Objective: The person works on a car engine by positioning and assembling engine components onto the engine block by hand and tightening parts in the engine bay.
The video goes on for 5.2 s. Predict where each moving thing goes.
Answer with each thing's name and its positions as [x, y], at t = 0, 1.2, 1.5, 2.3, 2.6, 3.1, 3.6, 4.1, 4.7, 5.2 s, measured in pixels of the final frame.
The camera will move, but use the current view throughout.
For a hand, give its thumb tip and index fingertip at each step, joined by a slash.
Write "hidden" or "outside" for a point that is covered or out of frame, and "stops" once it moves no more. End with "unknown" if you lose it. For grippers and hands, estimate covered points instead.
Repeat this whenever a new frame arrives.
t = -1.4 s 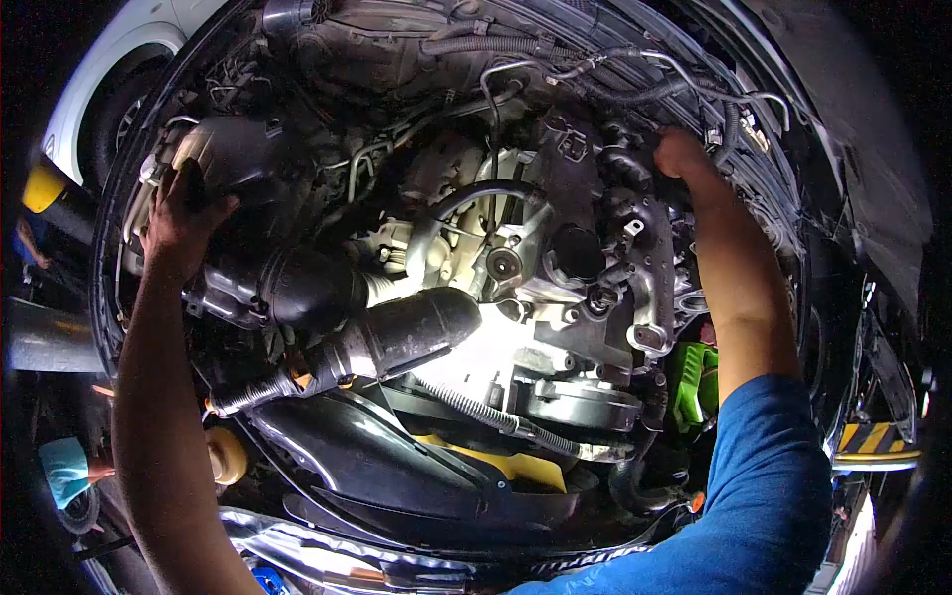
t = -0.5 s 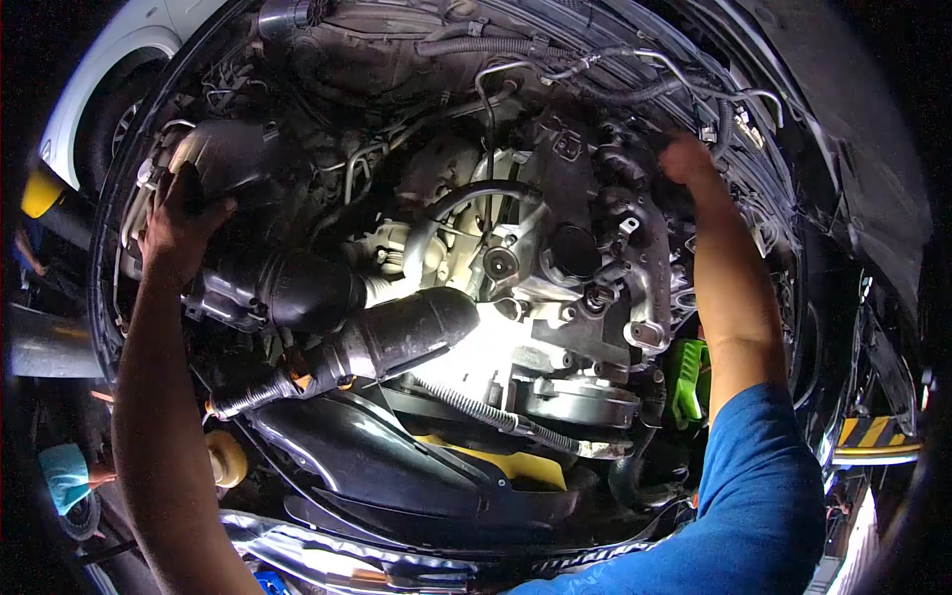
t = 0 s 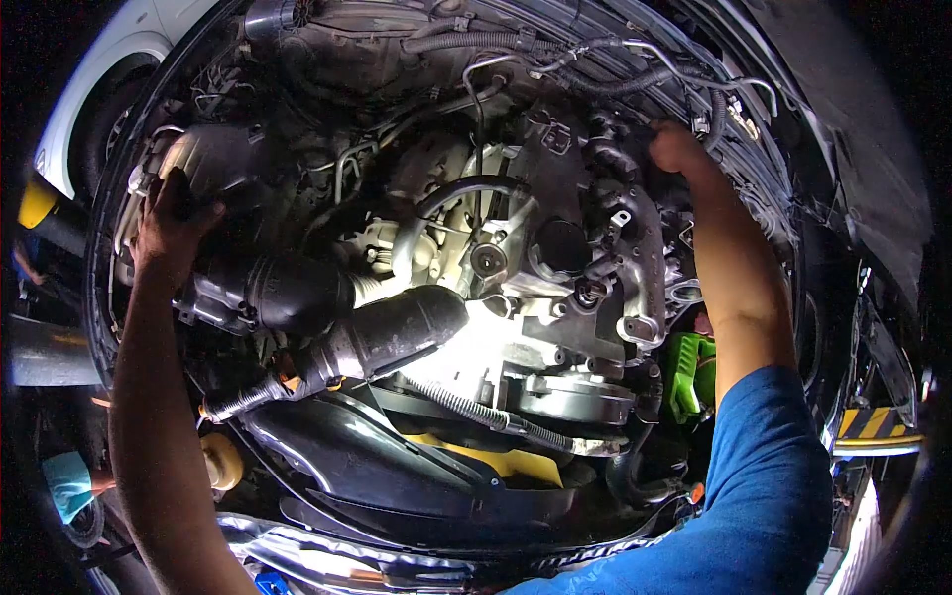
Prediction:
metal ratchet wrench: [637, 120] [646, 123] [644, 123] [635, 123] [622, 118] [616, 113] [627, 118] [615, 117] [637, 120] [639, 122]
right hand: [658, 156]/[657, 143] [657, 156]/[659, 145] [614, 129]/[622, 126] [639, 143]/[643, 133] [633, 134]/[636, 134] [625, 127]/[624, 124] [645, 147]/[647, 139] [625, 128]/[627, 129] [656, 139]/[653, 127] [637, 143]/[643, 142]

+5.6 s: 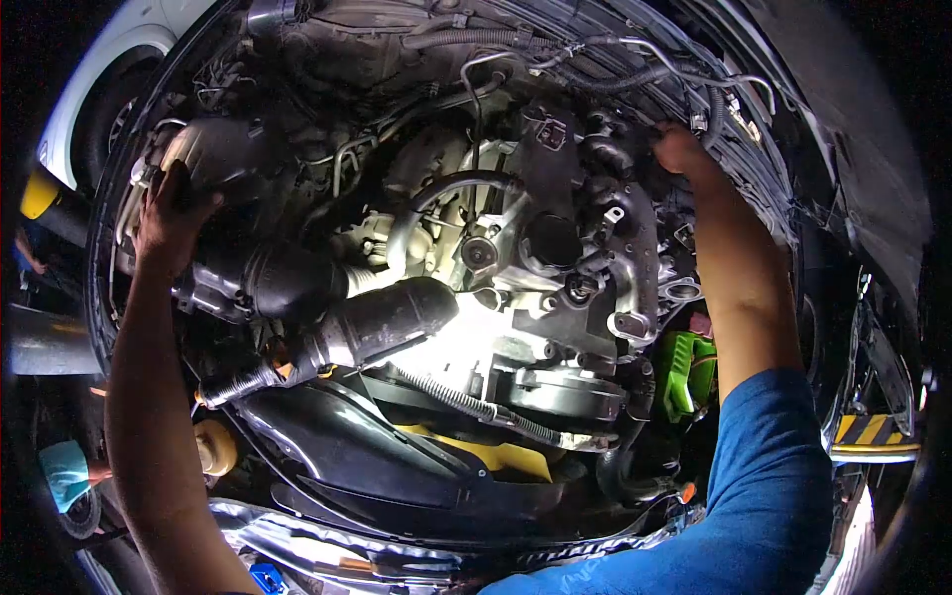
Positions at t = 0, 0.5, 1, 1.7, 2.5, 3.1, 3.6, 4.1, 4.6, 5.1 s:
metal ratchet wrench: [640, 120] [636, 126] [619, 131] [609, 126] [610, 115] [622, 116] [631, 130] [640, 123] [637, 128] [634, 119]
right hand: [657, 152]/[659, 145] [670, 161]/[658, 141] [609, 152]/[649, 148] [599, 139]/[633, 134] [588, 118]/[621, 107] [599, 117]/[617, 111] [643, 137]/[646, 131] [662, 152]/[662, 145] [664, 154]/[661, 152] [651, 152]/[658, 144]

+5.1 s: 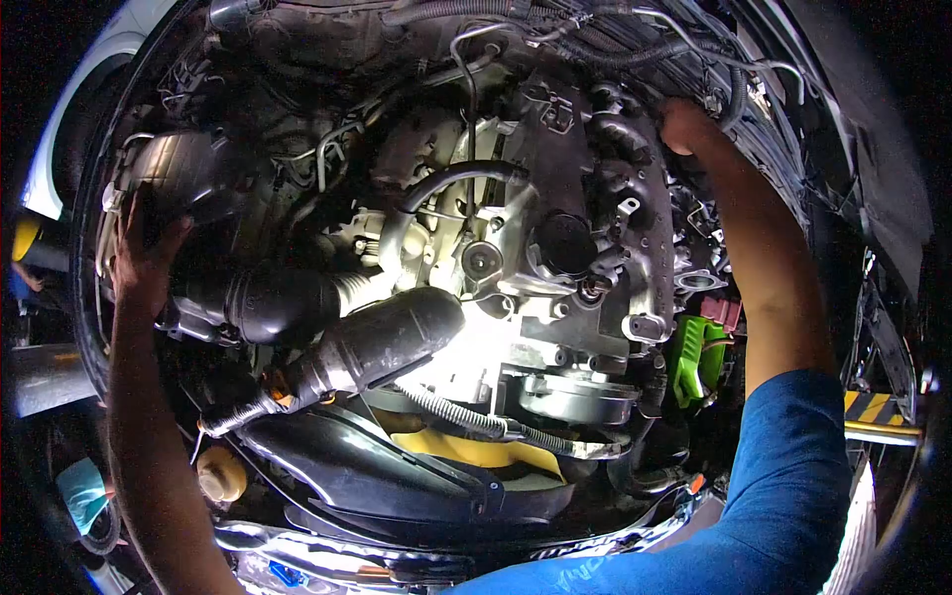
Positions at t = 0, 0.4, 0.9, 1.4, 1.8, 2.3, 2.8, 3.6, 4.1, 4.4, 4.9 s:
metal ratchet wrench: [644, 94] [623, 93] [604, 93] [613, 95] [620, 93] [613, 93] [625, 97] [644, 105] [637, 107] [628, 107] [633, 101]
right hand: [663, 130]/[670, 121] [608, 99]/[641, 94] [594, 101]/[627, 88] [596, 97]/[631, 94] [603, 98]/[643, 102] [594, 103]/[627, 96] [608, 106]/[639, 103] [673, 127]/[659, 112] [661, 131]/[649, 116] [649, 141]/[636, 127] [663, 133]/[643, 108]

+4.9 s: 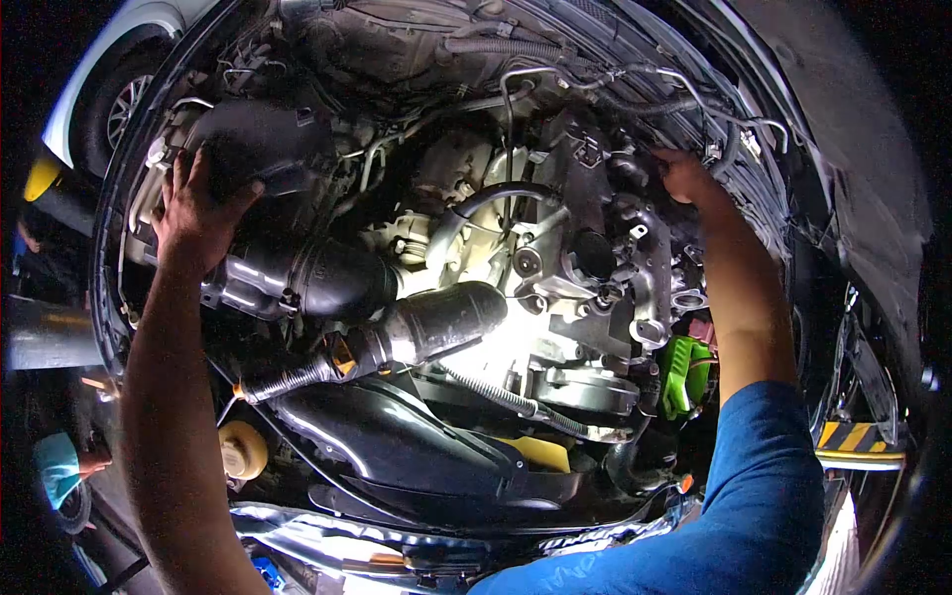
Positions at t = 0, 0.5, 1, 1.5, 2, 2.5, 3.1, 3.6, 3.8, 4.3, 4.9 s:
right hand: [667, 173]/[652, 150] [668, 184]/[650, 164] [663, 177]/[652, 154] [682, 185]/[662, 162] [654, 182]/[646, 167] [675, 174]/[663, 156] [679, 187]/[661, 165] [647, 185]/[643, 177] [655, 175]/[653, 168] [676, 188]/[655, 170] [654, 175]/[650, 169]

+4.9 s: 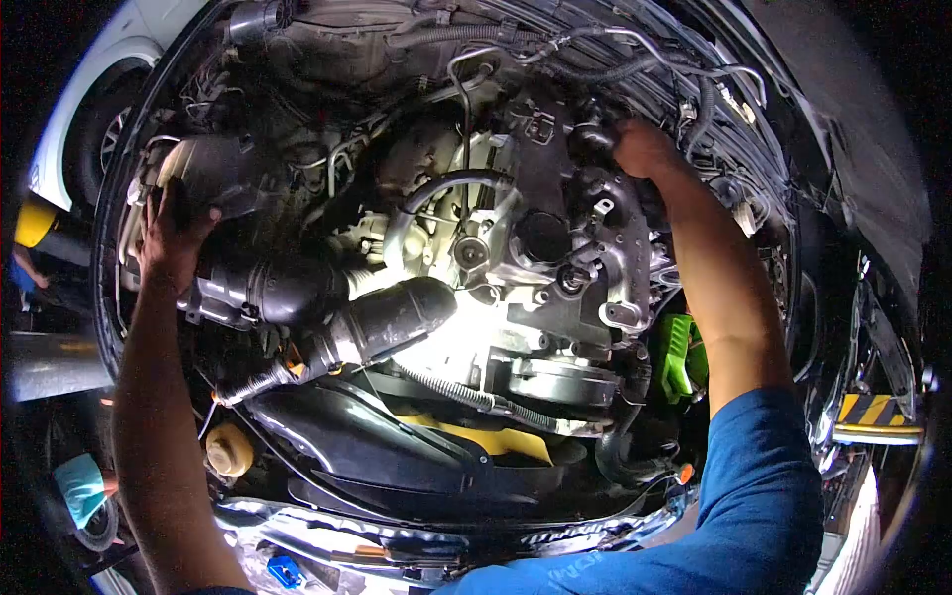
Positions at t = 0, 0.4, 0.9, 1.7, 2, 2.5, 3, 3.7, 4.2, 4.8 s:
right hand: [622, 144]/[619, 138] [663, 157]/[635, 126] [634, 153]/[624, 136] [640, 146]/[624, 134] [655, 146]/[633, 130] [638, 147]/[630, 147] [633, 158]/[632, 157] [641, 148]/[627, 139] [638, 159]/[633, 154] [631, 138]/[623, 130]

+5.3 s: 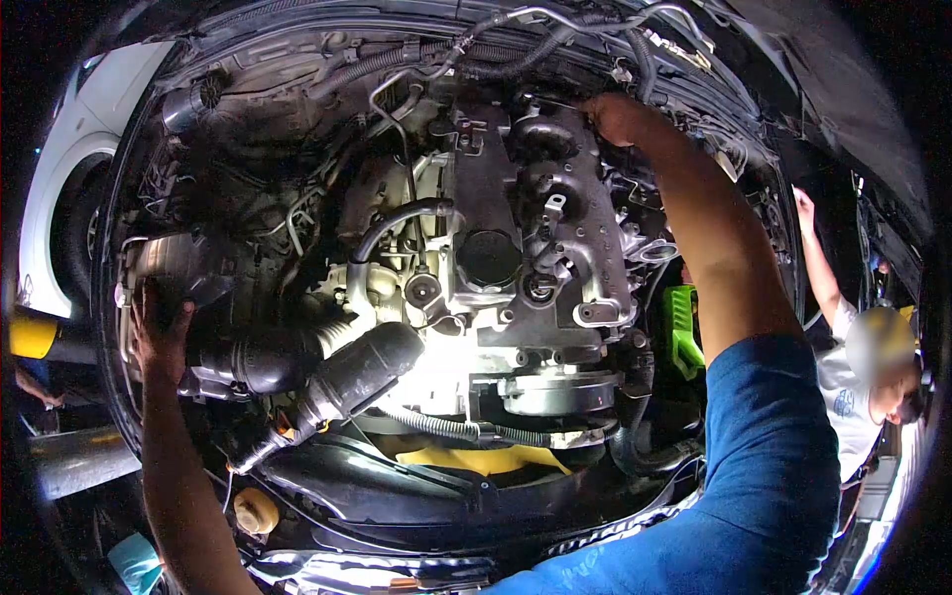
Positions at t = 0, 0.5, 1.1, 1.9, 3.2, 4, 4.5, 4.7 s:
right hand: [603, 122]/[574, 110] [591, 125]/[571, 113] [573, 125]/[578, 120] [584, 129]/[586, 127] [592, 127]/[593, 124] [607, 121]/[576, 106] [581, 127]/[571, 112] [580, 113]/[588, 104]

